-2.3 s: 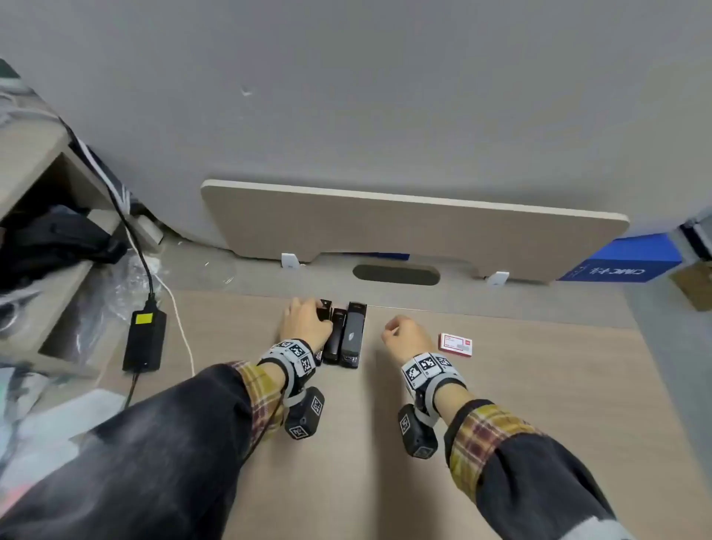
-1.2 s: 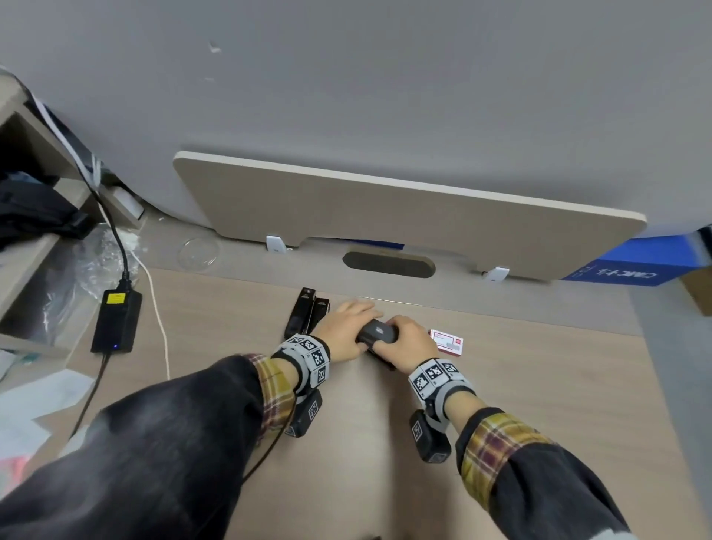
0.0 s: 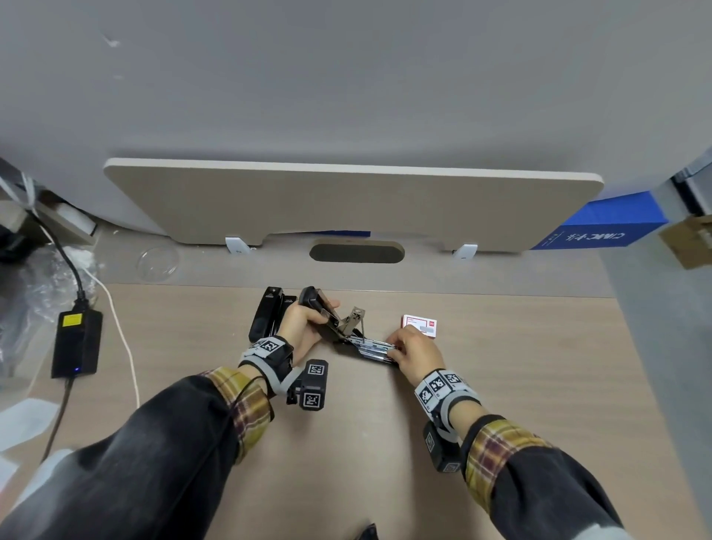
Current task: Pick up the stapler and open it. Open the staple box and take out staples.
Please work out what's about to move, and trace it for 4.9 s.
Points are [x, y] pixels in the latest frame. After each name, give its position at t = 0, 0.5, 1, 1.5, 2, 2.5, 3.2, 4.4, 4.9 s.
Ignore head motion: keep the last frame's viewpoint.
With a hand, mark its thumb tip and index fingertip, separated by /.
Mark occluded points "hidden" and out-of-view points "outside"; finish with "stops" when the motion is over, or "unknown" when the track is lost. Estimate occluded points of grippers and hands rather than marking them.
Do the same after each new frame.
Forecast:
dark grey stapler: [346, 332] [357, 339] [366, 342] [370, 335] stops
red and white staple box: [419, 325] [419, 325] [419, 325] [410, 334] [439, 342] [439, 344] [446, 326] [439, 332] [462, 318]
left hand: [320, 327]/[332, 308] [324, 288]/[328, 298] [339, 284]/[330, 310] [340, 270]/[337, 273] [434, 334]/[430, 327] [432, 330]/[429, 325] [428, 316]/[442, 324] [434, 316]/[449, 324] [440, 321]/[448, 319]
right hand: [391, 350]/[389, 345] [407, 374]/[407, 369] [406, 377]/[409, 371] [418, 345]/[420, 328] [435, 356]/[440, 339] [439, 359]/[440, 338] [454, 341]/[443, 311] [447, 347]/[440, 302] [474, 327]/[471, 301]

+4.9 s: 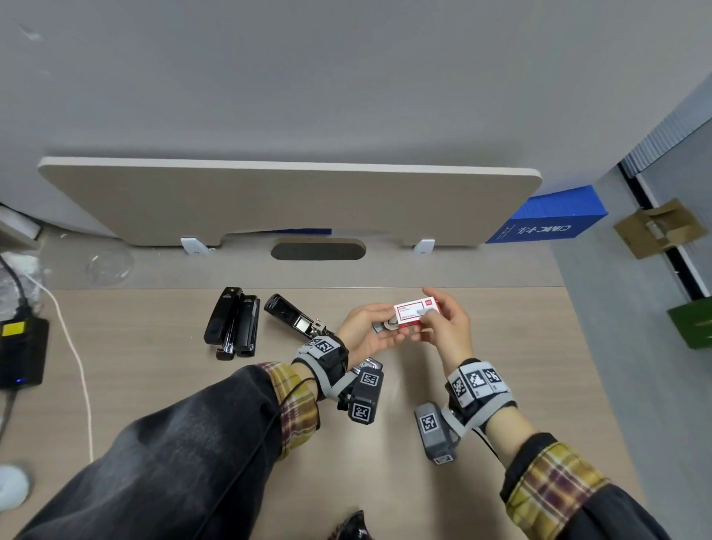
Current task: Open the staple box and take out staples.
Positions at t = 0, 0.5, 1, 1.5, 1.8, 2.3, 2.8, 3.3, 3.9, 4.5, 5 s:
red and white staple box: [415, 311] [390, 317] [413, 303] [422, 311] [402, 301] [425, 303] [414, 299] [417, 296] [411, 298] [411, 287] [405, 289]
bunch of silver staple strips: [379, 327] [379, 325] [379, 324] [386, 330] [383, 324] [390, 328] [389, 325] [386, 327] [387, 326] [388, 325] [393, 321]
left hand: [394, 314]/[402, 312] [384, 303]/[401, 305] [389, 305]/[402, 313] [403, 324]/[411, 318] [386, 293]/[405, 305] [407, 306]/[415, 310] [396, 311]/[409, 304] [399, 307]/[413, 304] [404, 311]/[414, 321] [394, 302]/[411, 303] [392, 296]/[412, 296]
right hand: [426, 318]/[422, 293] [402, 324]/[386, 291] [428, 316]/[418, 277] [437, 311]/[432, 301] [419, 301]/[413, 280] [436, 299]/[436, 283] [421, 303]/[428, 278] [426, 297]/[425, 273] [409, 308]/[419, 281] [419, 311]/[422, 272] [415, 290]/[409, 271]

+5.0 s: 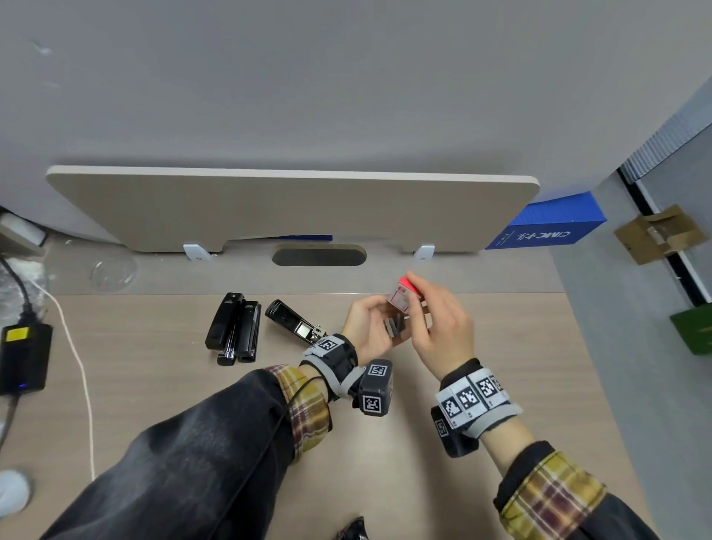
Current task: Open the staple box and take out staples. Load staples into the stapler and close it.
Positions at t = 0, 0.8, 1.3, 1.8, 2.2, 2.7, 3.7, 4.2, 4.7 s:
red and white staple box: [404, 295] [430, 324] [428, 329] [427, 334] stops
bunch of silver staple strips: [393, 326] [374, 336] [375, 349] [373, 341] [371, 335] [366, 325] stops
silver staple strip: hidden hidden hidden [400, 339] [405, 345] [386, 343] [359, 365] stops
left hand: [392, 302]/[411, 301] [375, 327]/[386, 322] [390, 337]/[395, 335] [373, 335]/[390, 328] [365, 334]/[385, 318] [381, 353]/[385, 346] [335, 374]/[351, 366] [348, 367]/[360, 358] [339, 366]/[349, 356]
right hand: [414, 295]/[409, 277] [439, 327]/[449, 319] [397, 325]/[395, 321] [406, 339]/[403, 333] [411, 345]/[409, 340] [392, 342]/[391, 336] [366, 373]/[367, 369] [364, 372]/[369, 371] [372, 384]/[365, 370]

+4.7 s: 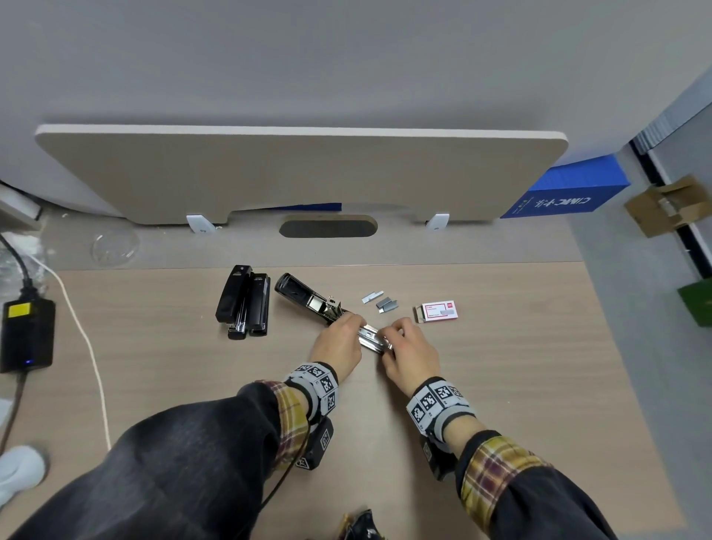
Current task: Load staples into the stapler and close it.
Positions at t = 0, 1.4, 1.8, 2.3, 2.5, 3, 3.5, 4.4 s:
silver staple strip: hidden [383, 315] [366, 332] [366, 329] [368, 326] [364, 330] hidden hidden
left hand: [354, 338]/[364, 327] [345, 346]/[349, 355] [362, 326]/[364, 336] [345, 343]/[357, 339] [330, 348]/[346, 346] [333, 343]/[349, 343] [328, 341]/[343, 340] [349, 340]/[353, 330]
right hand: [389, 355]/[381, 341] [387, 320]/[390, 319] [371, 340]/[370, 336] [373, 330]/[375, 330] [371, 329]/[369, 320] [367, 332]/[368, 329] [368, 331]/[374, 332] [371, 332]/[359, 327]

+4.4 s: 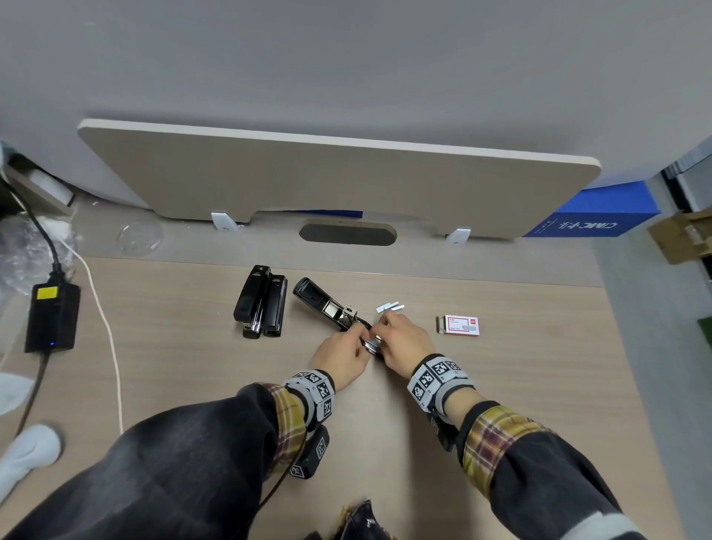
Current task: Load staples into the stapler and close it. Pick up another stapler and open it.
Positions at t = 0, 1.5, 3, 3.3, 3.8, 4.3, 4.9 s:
dark grey stapler: [346, 317] [378, 331] [393, 340] [379, 343] [355, 308] [343, 282] [345, 286]
left hand: [362, 350]/[366, 339] [378, 337]/[379, 310] [377, 341]/[385, 324] [362, 335]/[374, 329] [336, 308]/[353, 287] [261, 300]/[257, 275] [241, 293]/[242, 290]
right hand: [385, 343]/[372, 336] [404, 352]/[399, 345] [429, 340]/[418, 337] [418, 346]/[407, 334] [353, 326]/[368, 314] [335, 285]/[361, 296] [253, 324]/[276, 310]

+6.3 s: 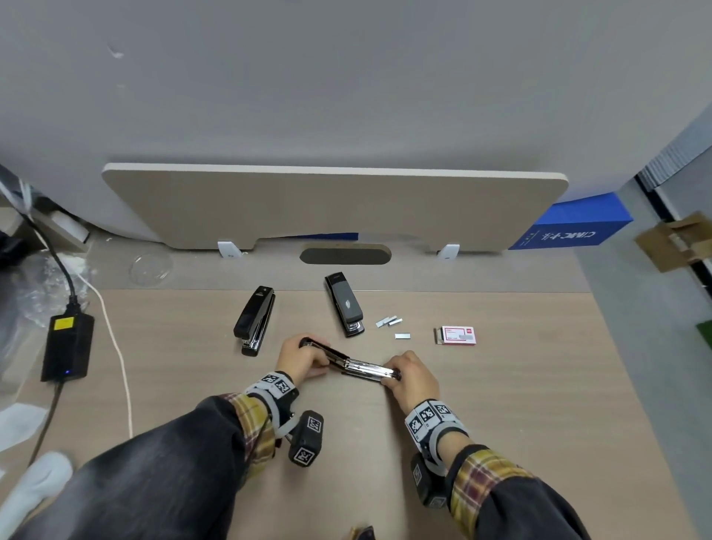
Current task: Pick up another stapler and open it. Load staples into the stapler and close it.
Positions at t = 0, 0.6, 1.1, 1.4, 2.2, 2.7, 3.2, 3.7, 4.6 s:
silver staple strip: [402, 336] [402, 336] [405, 344] [403, 349] [397, 361] [392, 360] stops
left hand: [322, 365]/[329, 349] [340, 349]/[326, 331] [373, 361]/[371, 354] [372, 362]/[370, 355] [372, 362]/[369, 355] [372, 363]/[369, 356] [372, 362]/[369, 356] [385, 369]/[382, 352] [384, 367]/[382, 346]
right hand: [383, 378]/[383, 373] [405, 339]/[404, 324] [407, 348]/[409, 346] [411, 349]/[410, 353] [405, 361]/[402, 361] [399, 364]/[396, 361] [397, 358]/[395, 356] [400, 358]/[400, 355] [398, 362]/[398, 361]

